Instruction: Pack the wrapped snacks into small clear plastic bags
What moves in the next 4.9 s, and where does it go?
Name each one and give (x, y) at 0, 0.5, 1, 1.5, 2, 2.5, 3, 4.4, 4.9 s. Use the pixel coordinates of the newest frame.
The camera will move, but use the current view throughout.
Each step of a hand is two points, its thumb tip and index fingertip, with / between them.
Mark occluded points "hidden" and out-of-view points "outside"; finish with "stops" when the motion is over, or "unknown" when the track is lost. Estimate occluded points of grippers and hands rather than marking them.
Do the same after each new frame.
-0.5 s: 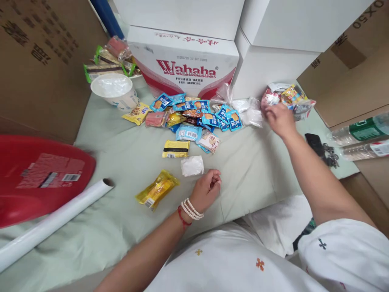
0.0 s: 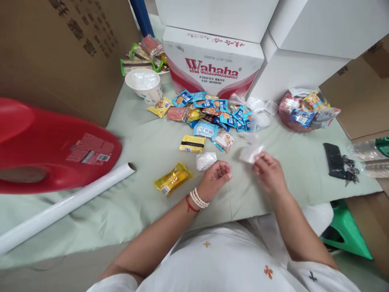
clear plastic wrap sheet: (252, 152) (245, 177) (241, 174) (236, 174) (238, 174) (243, 166) (248, 161) (249, 162) (252, 161)
left hand: (234, 175)/(229, 168) (240, 186)/(236, 176) (235, 178)/(230, 180) (224, 166)/(219, 167) (219, 161)/(215, 163) (225, 165)/(220, 168) (231, 170)/(226, 170) (224, 173)/(223, 169) (237, 184)/(236, 185)
right hand: (255, 156)/(256, 159) (250, 177)/(250, 178) (244, 181)/(245, 179) (258, 176)/(257, 175) (254, 178)/(254, 174) (263, 166)/(260, 169) (229, 171)/(224, 173) (241, 179)/(238, 179) (246, 174)/(245, 175)

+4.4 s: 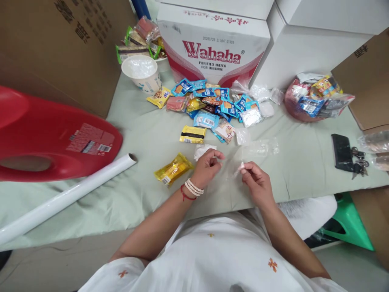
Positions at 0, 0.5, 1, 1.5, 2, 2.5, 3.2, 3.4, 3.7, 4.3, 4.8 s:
clear plastic wrap sheet: (250, 153) (253, 152) (252, 152) (250, 153) (243, 163) (239, 165) (241, 156) (241, 156) (246, 158) (249, 162) (242, 185)
left hand: (224, 164)/(223, 161) (237, 176)/(236, 176) (236, 172)/(235, 174) (230, 163)/(226, 166) (226, 157)/(223, 163) (226, 155)/(224, 161) (225, 157)/(225, 162) (225, 156)/(224, 160) (224, 155)/(221, 161) (239, 163)/(233, 163) (212, 165)/(207, 167)
right hand: (241, 170)/(238, 171) (247, 165)/(245, 166) (244, 163)/(242, 164) (243, 167)/(245, 168) (239, 191)/(235, 191) (251, 157)/(252, 155) (219, 175)/(224, 168) (230, 172)/(229, 175) (264, 170)/(266, 174) (252, 177)/(252, 173) (276, 179)/(273, 183)

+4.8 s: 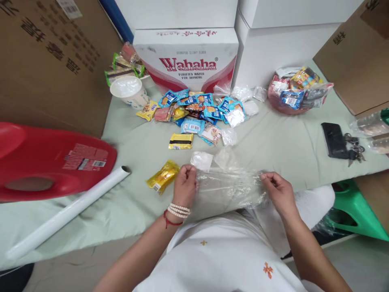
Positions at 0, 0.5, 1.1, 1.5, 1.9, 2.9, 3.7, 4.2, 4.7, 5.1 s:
clear plastic wrap sheet: (230, 185) (230, 185) (236, 182) (231, 183) (231, 183) (231, 183) (225, 163) (223, 166) (226, 171) (223, 171)
white and pink snack packet: (211, 134) (211, 134) (211, 134) (210, 129) (222, 127) (228, 174) (227, 171) stops
left hand: (197, 168)/(194, 171) (215, 168)/(213, 166) (215, 176)/(221, 173) (224, 178)/(225, 164) (223, 177)/(224, 162) (213, 193)/(220, 180) (203, 168)/(206, 160) (223, 177)/(227, 173) (211, 167)/(220, 161) (204, 171)/(203, 166)
right hand: (262, 175)/(262, 179) (240, 166)/(241, 164) (270, 143)/(271, 138) (212, 130)/(213, 125) (221, 131)/(227, 123) (251, 203)/(246, 182) (234, 149)/(231, 136) (232, 170)/(229, 169) (228, 182)/(217, 177) (233, 183)/(220, 177)

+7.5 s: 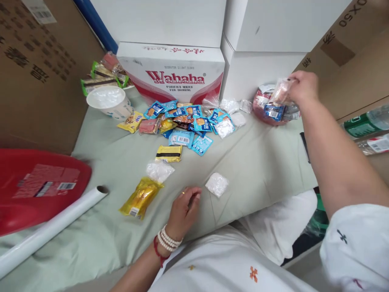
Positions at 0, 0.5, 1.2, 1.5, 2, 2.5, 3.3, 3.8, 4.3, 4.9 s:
clear plastic wrap sheet: (217, 184) (217, 184) (217, 184) (217, 184) (217, 184) (217, 180) (230, 178) (227, 170) (226, 159) (231, 161)
red bowl of wrapped snacks: (275, 105) (275, 105) (275, 105) (296, 107) (301, 99) (302, 102) stops
left hand: (199, 195)/(202, 193) (199, 198)/(203, 194) (193, 202)/(199, 199) (191, 201)/(197, 196) (203, 183)/(203, 178) (206, 183)/(209, 183) (227, 188)/(225, 183) (201, 172)/(198, 173) (192, 159)/(196, 168) (218, 157)/(218, 162)
right hand: (293, 83)/(288, 85) (261, 93)/(266, 94) (306, 120)/(302, 120) (302, 115)/(303, 107) (287, 109)/(283, 111) (225, 181)/(226, 182) (240, 176)/(240, 176) (267, 170)/(268, 170) (264, 154)/(265, 152) (268, 179)/(266, 178)

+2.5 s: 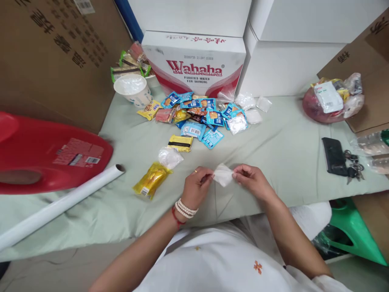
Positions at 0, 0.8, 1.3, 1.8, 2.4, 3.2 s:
clear plastic wrap sheet: (223, 174) (237, 174) (234, 166) (235, 154) (240, 157) (226, 164)
left hand: (212, 176)/(215, 176) (233, 184)/(231, 179) (208, 164)/(205, 164) (201, 150)/(204, 160) (227, 152)/(227, 156) (206, 155)/(211, 161)
right hand: (231, 176)/(232, 178) (248, 173)/(248, 173) (278, 171)/(279, 171) (277, 153)/(279, 152) (278, 180)/(276, 179) (242, 153)/(240, 155)

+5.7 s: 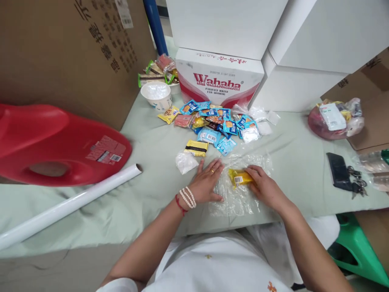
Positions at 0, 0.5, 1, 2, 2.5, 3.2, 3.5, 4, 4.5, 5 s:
clear plastic wrap sheet: (241, 187) (241, 187) (243, 171) (243, 166) (243, 168) (240, 172) (229, 166) (242, 173) (246, 167) (284, 163)
long golden-yellow snack packet: (241, 176) (244, 175) (244, 175) (244, 175) (244, 175) (241, 173) (237, 169) (244, 173) (248, 167) (286, 163)
left hand: (224, 200)/(226, 165) (209, 194)/(223, 183) (217, 178)/(215, 182) (234, 162)/(232, 164) (235, 161)/(233, 164) (229, 160)/(226, 155) (216, 153)/(214, 142) (239, 169)/(239, 172) (246, 169)/(243, 166) (235, 185)/(241, 177)
right hand: (251, 183)/(243, 168) (260, 211)/(258, 191) (274, 188)/(269, 188) (243, 148)/(241, 149) (247, 152)/(244, 153) (248, 173)/(237, 168) (244, 182)/(230, 177) (255, 179)/(248, 170) (252, 173)/(245, 164) (295, 165)/(296, 161)

